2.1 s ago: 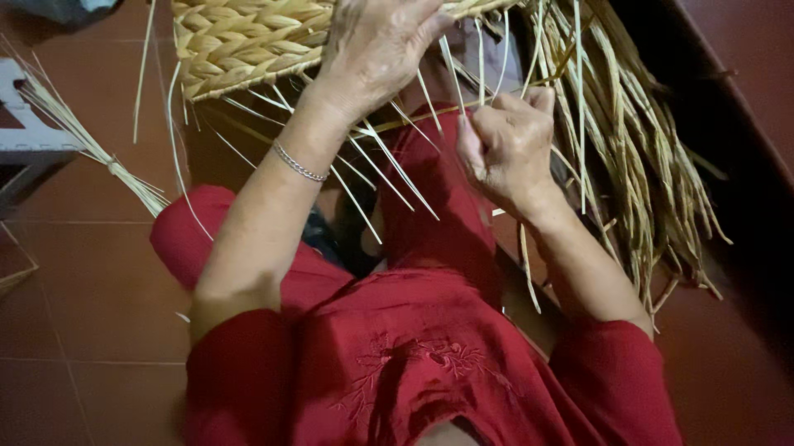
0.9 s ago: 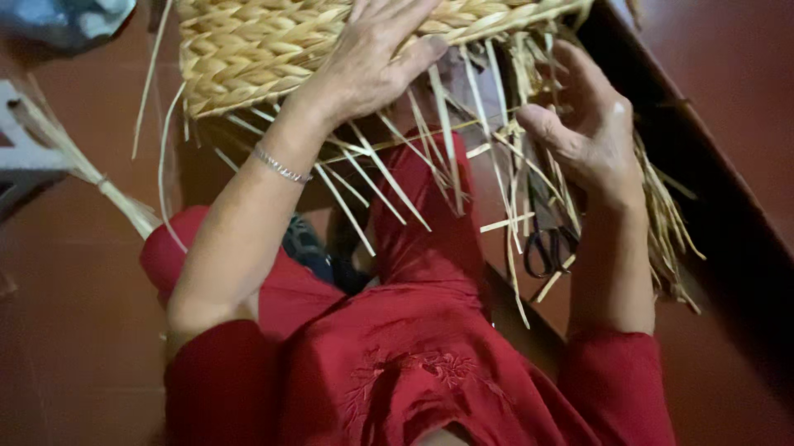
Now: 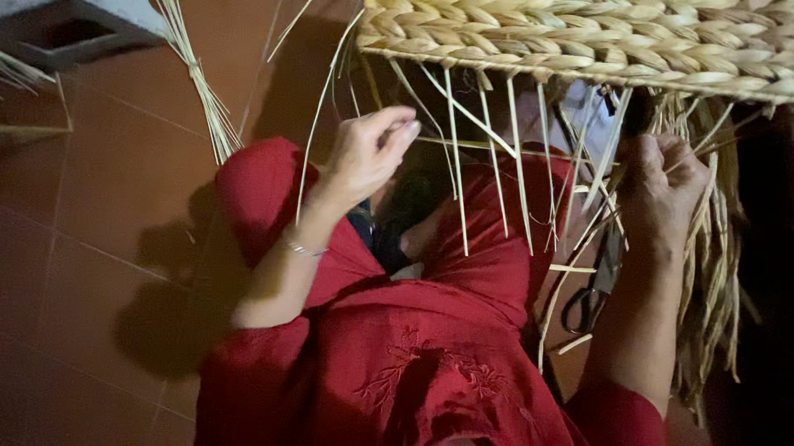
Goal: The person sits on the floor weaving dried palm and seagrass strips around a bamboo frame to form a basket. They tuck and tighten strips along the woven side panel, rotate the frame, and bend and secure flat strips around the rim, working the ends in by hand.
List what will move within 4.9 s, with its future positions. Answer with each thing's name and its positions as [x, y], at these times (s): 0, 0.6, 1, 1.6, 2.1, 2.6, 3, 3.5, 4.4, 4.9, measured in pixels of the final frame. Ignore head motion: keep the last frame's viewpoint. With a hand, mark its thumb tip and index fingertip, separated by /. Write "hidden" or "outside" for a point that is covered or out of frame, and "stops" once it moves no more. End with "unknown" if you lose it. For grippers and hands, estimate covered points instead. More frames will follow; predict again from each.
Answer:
woven basket on a yellow frame: [583, 43] [573, 46] [580, 38] [568, 57] [558, 55] [556, 43] [557, 21] [564, 33] [551, 49] [541, 50]
left hand: [412, 123]/[411, 114] [422, 79]/[421, 81] [417, 81]/[408, 82] [417, 115]/[426, 97] [484, 132]/[490, 132] [451, 106]/[435, 92] [453, 56]/[436, 36] [441, 155]/[404, 106] [448, 112]/[445, 123] [472, 144]/[475, 132]
right hand: [643, 137]/[630, 153] [657, 143]/[644, 158] [662, 138]/[655, 152] [637, 145]/[628, 152] [549, 190]/[550, 180] [599, 126]/[599, 124] [593, 131]/[600, 133] [621, 204]/[690, 177] [572, 153]/[583, 154] [551, 137]/[558, 135]

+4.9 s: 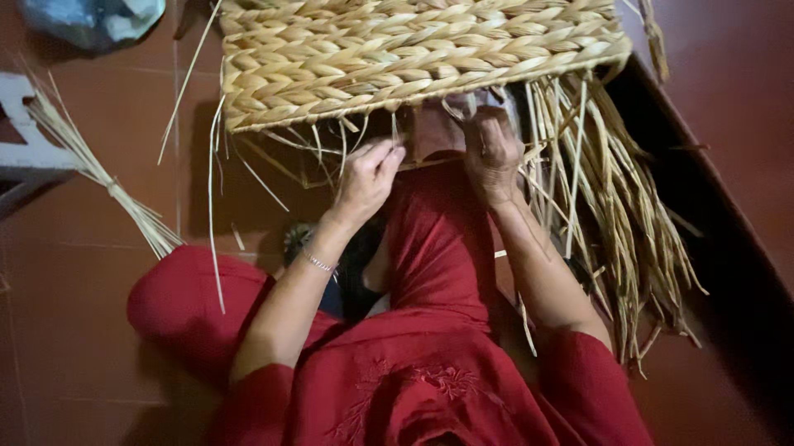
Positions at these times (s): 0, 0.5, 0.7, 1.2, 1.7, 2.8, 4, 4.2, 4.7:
woven basket on a yellow frame: [422, 56] [407, 57] [407, 57] [402, 61] [402, 64] [423, 18] outside outside outside
left hand: [399, 153]/[399, 142] [410, 212]/[408, 179] [428, 192]/[424, 159] [463, 144]/[462, 135] [462, 127]/[467, 120] [455, 183]/[457, 161] [104, 31]/[89, 20] [106, 84]/[85, 73] [53, 185]/[130, 110]
right hand: [465, 124]/[469, 120] [447, 201]/[471, 164] [455, 244]/[501, 191] [480, 130]/[486, 125] [499, 75]/[505, 49] [495, 127]/[532, 86] [547, 5]/outside outside outside

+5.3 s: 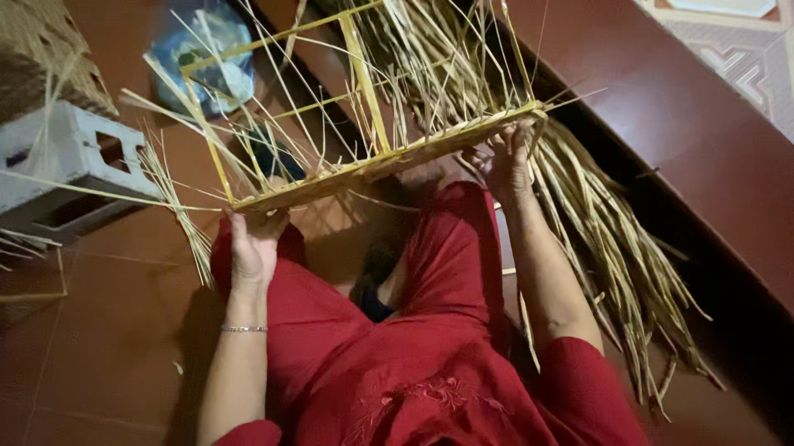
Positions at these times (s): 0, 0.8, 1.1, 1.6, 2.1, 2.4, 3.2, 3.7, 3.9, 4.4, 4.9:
woven basket on a yellow frame: [372, 130] [398, 138] [382, 142] [363, 142] [364, 148] [373, 162] stops
short flat dried strip: hidden hidden hidden [486, 182] [509, 221] [543, 236] [452, 308] [425, 321] [420, 321] [418, 323] [402, 319]
black-handled scissors: [557, 263] [557, 263] [557, 263] [557, 263] [557, 263] [557, 263] [557, 263] [557, 263] [562, 270] [549, 292] [486, 265]
left hand: [225, 204]/[256, 177] [262, 202]/[272, 205] [236, 206]/[250, 211] [200, 236]/[212, 226] [198, 249]/[210, 237] [216, 271]/[205, 256] [392, 294]/[400, 269] [376, 278]/[382, 270] [369, 277]/[373, 267] [370, 277]/[375, 272] [365, 279]/[371, 274]
right hand: [532, 116]/[487, 103] [489, 130]/[495, 132] [481, 137]/[494, 126] [461, 176]/[482, 162] [531, 245]/[535, 243] [569, 262]/[571, 263] [499, 343]/[498, 337] [526, 280]/[533, 280] [538, 298]/[550, 295] [522, 316]/[534, 317] [458, 282]/[462, 279]

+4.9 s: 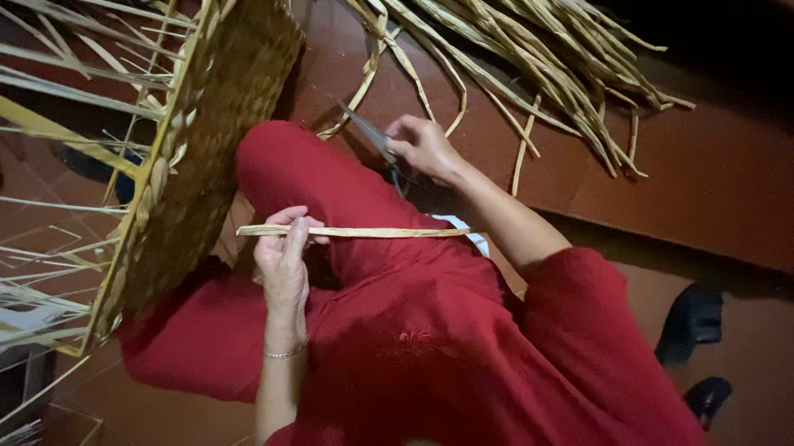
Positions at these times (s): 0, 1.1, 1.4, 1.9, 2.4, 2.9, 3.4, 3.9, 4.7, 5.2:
short flat dried strip: [360, 232] [359, 221] [365, 220] [379, 165] [354, 58] [354, 58] [354, 58] [354, 58] hidden hidden
black-handled scissors: [387, 151] [365, 99] [363, 88] [363, 88] [363, 88] [363, 88] [363, 88] [363, 88] hidden hidden
long dried seagrass strip: hidden hidden hidden hidden [446, 102] [405, 78] [477, 158] [321, 168] [255, 226] [292, 208]
left hand: [299, 221]/[302, 210] [313, 201]/[315, 188] [312, 199]/[314, 185] [304, 117]/[298, 97] [405, 107]/[408, 107] [424, 103]/[426, 92] [466, 219]/[481, 219] [308, 212]/[315, 194] [228, 245]/[242, 223] [195, 252]/[182, 248]
right hand: [389, 142]/[391, 135] [367, 98]/[363, 78] [427, 153]/[427, 130] [519, 110]/[526, 106] [479, 180]/[477, 177] [421, 1]/outside outside [349, 131]/[326, 122] [251, 220]/[215, 213] [209, 204]/[183, 199]

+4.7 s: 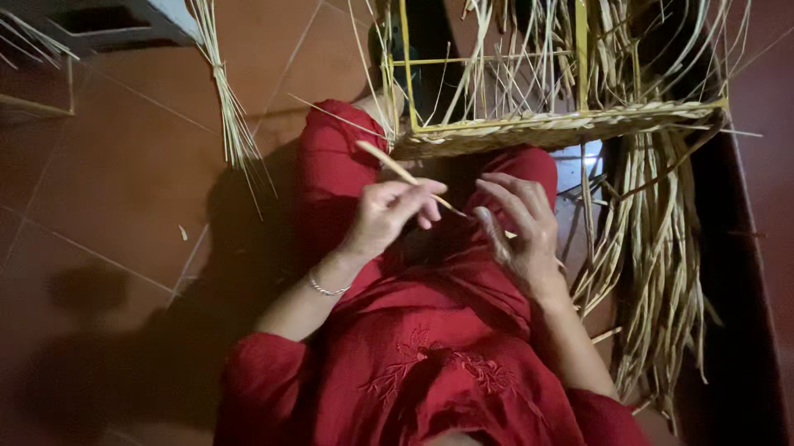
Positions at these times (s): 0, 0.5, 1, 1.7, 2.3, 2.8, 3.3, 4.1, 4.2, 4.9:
woven basket on a yellow frame: [558, 99] [558, 99] [566, 99] [566, 95] [569, 93] [568, 92] [567, 83] [563, 83] [563, 86] [567, 94]
long dried seagrass strip: [447, 206] [497, 231] [507, 236] [503, 233] [507, 238] [509, 236] [330, 132] [440, 153] [449, 166] [550, 229]
left hand: [423, 194]/[439, 194] [427, 178]/[430, 168] [422, 133]/[426, 126] [422, 122]/[435, 116] [427, 115]/[421, 115] [426, 107]/[419, 107] [404, 106]/[413, 96] [404, 142]/[401, 130] [409, 148]/[403, 132] [411, 143]/[421, 127]
right hand: [478, 208]/[482, 184] [457, 168]/[463, 153] [437, 155]/[437, 136] [433, 166]/[431, 130] [436, 165]/[430, 135] [432, 161]/[437, 135] [435, 148]/[433, 115] [467, 191]/[468, 176] [481, 209]/[482, 192] [738, 358]/[757, 377]

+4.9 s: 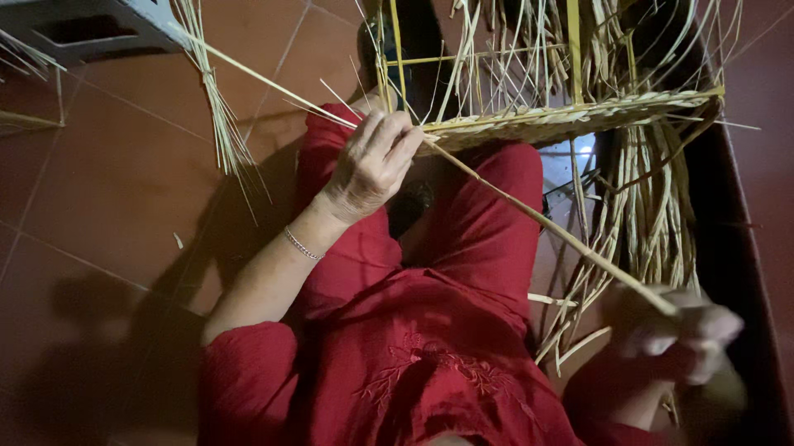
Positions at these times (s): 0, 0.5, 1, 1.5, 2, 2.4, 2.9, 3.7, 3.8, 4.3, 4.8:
long dried seagrass strip: [546, 223] [466, 234] [426, 287] [357, 261] [372, 238] [393, 233] [402, 241] [405, 252] [362, 239] [467, 189] [495, 202]
left hand: [409, 144]/[418, 129] [412, 146]/[407, 127] [412, 141]/[411, 113] [410, 114]/[417, 109] [419, 119]/[420, 113] [425, 123]/[425, 113] [431, 120]/[435, 110] [419, 132]/[431, 119] [420, 133]/[430, 105] [417, 121]/[410, 115] [414, 140]/[420, 119]
right hand: [729, 342]/[748, 359] [500, 258]/[504, 268] [441, 157]/[448, 154] [425, 143]/[431, 140] [423, 146]/[427, 136] [421, 139]/[430, 141] [427, 139]/[441, 136] [430, 142]/[440, 142] [431, 145]/[441, 147] [506, 261]/[508, 246] [553, 243]/[554, 228]

